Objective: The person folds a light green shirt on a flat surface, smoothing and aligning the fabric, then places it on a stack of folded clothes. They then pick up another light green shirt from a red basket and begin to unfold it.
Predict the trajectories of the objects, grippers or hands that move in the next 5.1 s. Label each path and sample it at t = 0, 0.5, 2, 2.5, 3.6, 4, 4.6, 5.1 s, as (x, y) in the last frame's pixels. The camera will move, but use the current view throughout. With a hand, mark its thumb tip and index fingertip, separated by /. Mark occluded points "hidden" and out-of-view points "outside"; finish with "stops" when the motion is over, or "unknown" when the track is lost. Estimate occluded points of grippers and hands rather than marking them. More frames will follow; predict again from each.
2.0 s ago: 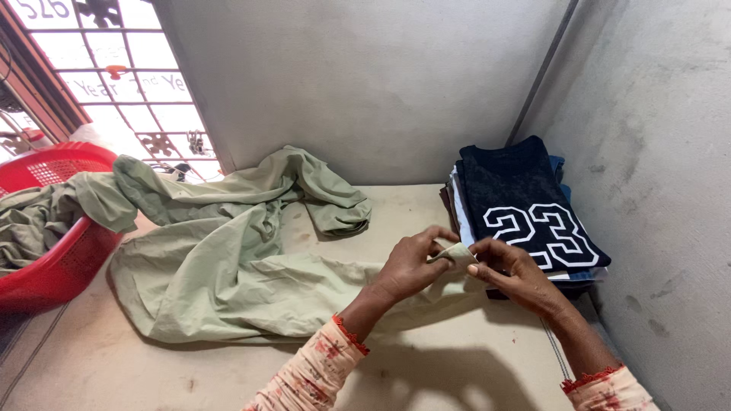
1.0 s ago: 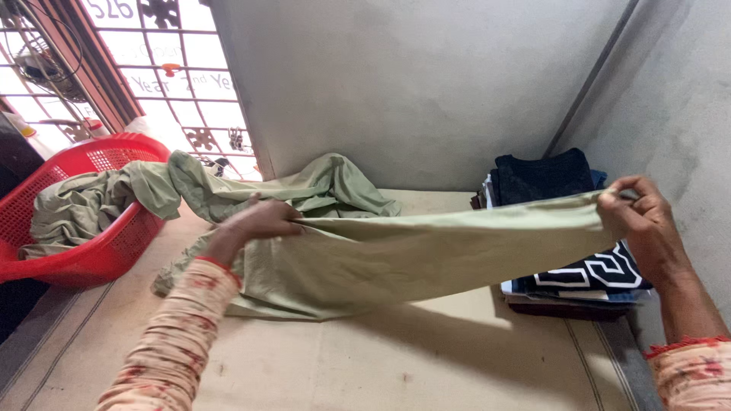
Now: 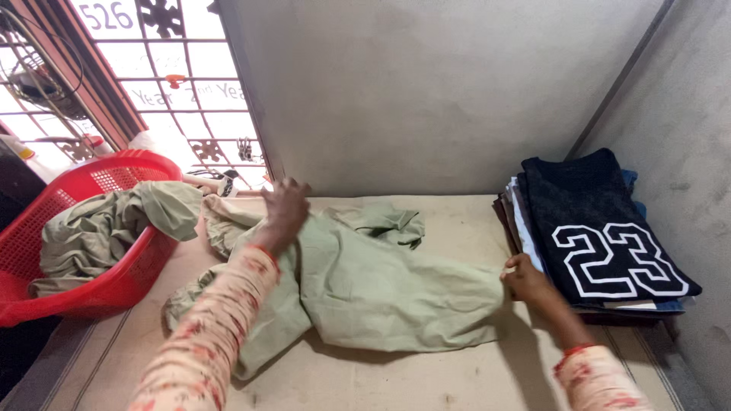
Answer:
light green trousers: (326, 274) (320, 283) (325, 301) (302, 307) (286, 296) (284, 280) (262, 273) (273, 265)
left hand: (304, 200)/(303, 189) (454, 378)/(456, 377) (219, 358)/(230, 340) (137, 369)/(135, 344) (240, 299)/(230, 286) (184, 271)/(178, 272) (185, 264)/(172, 274) (182, 250)/(168, 232)
right hand: (499, 273)/(507, 264) (472, 307)/(501, 292) (379, 383)/(369, 351) (372, 386)/(371, 384) (248, 241)/(261, 207) (288, 179)/(291, 180) (267, 185)/(279, 164) (285, 220)/(295, 225)

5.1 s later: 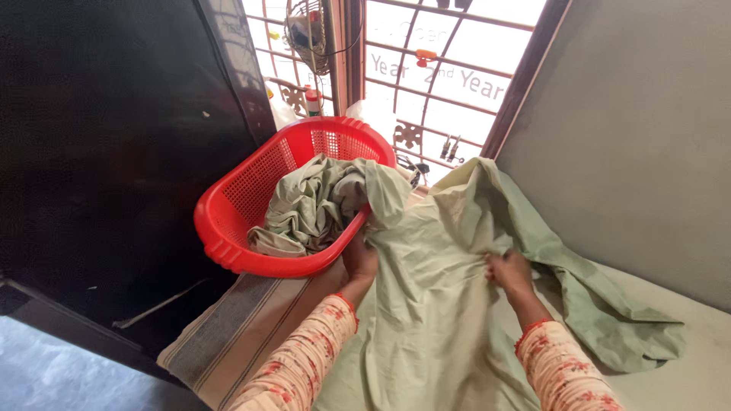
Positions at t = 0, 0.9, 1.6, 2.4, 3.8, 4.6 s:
light green trousers: (457, 303) (445, 325) (439, 351) (457, 352) outside outside
left hand: (371, 241)/(365, 218) (301, 335)/(293, 321) (387, 398)/(392, 377) outside outside outside
right hand: (486, 255)/(490, 263) (383, 361)/(383, 321) (427, 388)/(435, 354) outside outside outside

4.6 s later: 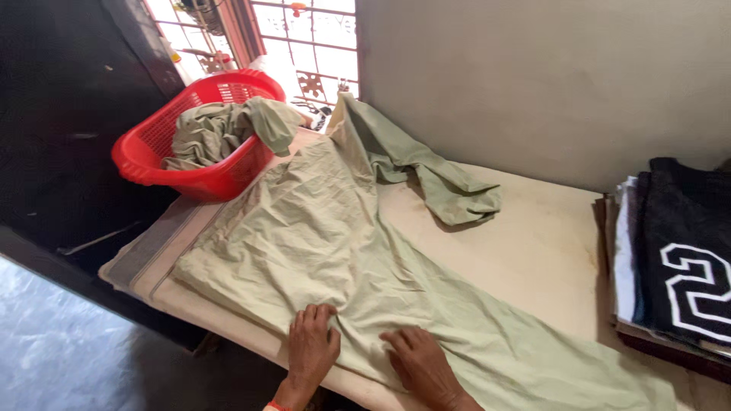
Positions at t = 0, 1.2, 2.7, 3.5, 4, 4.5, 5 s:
light green trousers: (360, 251) (321, 234) (315, 222) (355, 226) (353, 229) (353, 215) (357, 215)
left hand: (331, 328)/(331, 311) (224, 218)/(221, 210) (239, 211)/(232, 196) (283, 169)/(285, 155) (305, 181)/(308, 174) (306, 183)/(300, 162) (305, 183)/(296, 163)
right hand: (390, 355)/(386, 332) (275, 330)/(274, 288) (198, 301)/(206, 298) (286, 236)/(289, 213) (352, 177)/(355, 181) (378, 168)/(376, 172) (377, 173)/(383, 172)

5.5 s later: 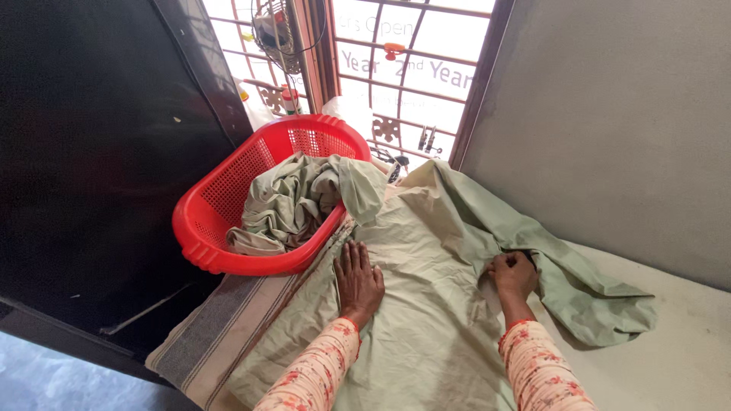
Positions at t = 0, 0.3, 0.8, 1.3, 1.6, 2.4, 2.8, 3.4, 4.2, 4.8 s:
light green trousers: (457, 314) (456, 312) (444, 309) (446, 312) (454, 329) (442, 336) (453, 370) (450, 354) (455, 346) (484, 362)
left hand: (378, 268)/(361, 243) (378, 264)/(360, 239) (356, 292)/(344, 266) (347, 318)/(335, 287) (308, 355)/(292, 323) (290, 390)/(284, 351) outside/(349, 381) outside outside outside
right hand: (500, 257)/(501, 260) (507, 259)/(508, 264) (407, 290)/(411, 264) (395, 297)/(402, 266) (388, 326)/(395, 293) outside/(305, 382) outside outside outside outside

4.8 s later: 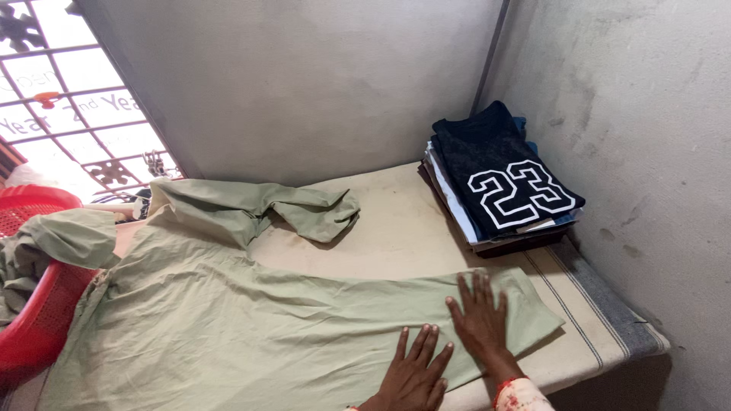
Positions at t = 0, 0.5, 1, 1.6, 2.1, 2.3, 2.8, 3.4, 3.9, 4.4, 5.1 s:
light green trousers: (246, 297) (255, 306) (242, 306) (230, 297) (226, 268) (228, 265) (229, 281) (225, 283) (231, 289) (235, 314) (206, 331)
left hand: (446, 381)/(448, 345) (447, 372)/(439, 335) (315, 352)/(288, 325) (241, 342)/(224, 314) (207, 271)/(203, 262) (200, 257)/(205, 254) (133, 278)/(169, 273) (206, 231)/(171, 209) (105, 297)/(117, 289) (90, 408)/(82, 409) (52, 393)/(44, 392)
right hand: (451, 300)/(464, 274) (430, 300)/(431, 274) (333, 343)/(318, 329) (249, 300)/(243, 285) (204, 232)/(200, 220) (185, 220)/(177, 202) (191, 322)/(185, 317) (218, 267)/(206, 252) (273, 265)/(261, 255) (295, 300)/(298, 302) (187, 386)/(172, 366)

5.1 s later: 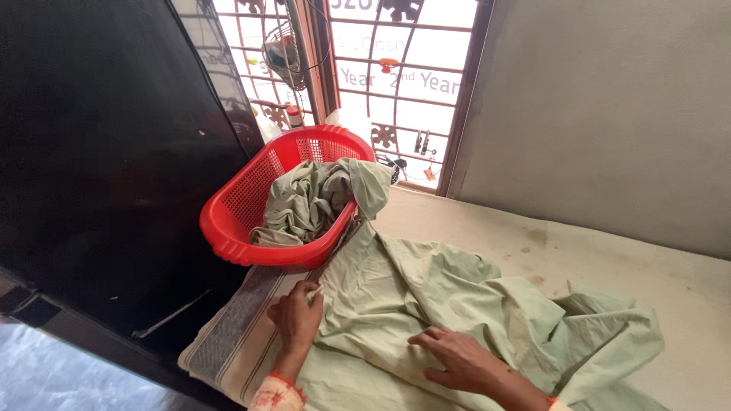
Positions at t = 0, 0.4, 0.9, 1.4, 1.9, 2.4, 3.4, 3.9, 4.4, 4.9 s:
light green trousers: (445, 331) (440, 326) (434, 341) (441, 346) (449, 354) (469, 363) (526, 399) (520, 399) (530, 407) (510, 387)
left hand: (320, 296)/(313, 290) (277, 317)/(278, 306) (279, 357)/(269, 353) (382, 355)/(378, 344) outside/(572, 404) outside outside outside outside outside
right hand: (423, 376)/(412, 344) (423, 384)/(426, 375) (411, 409)/(404, 408) (451, 374)/(447, 365) (626, 322)/(688, 312) (692, 359)/(682, 346) outside outside outside outside

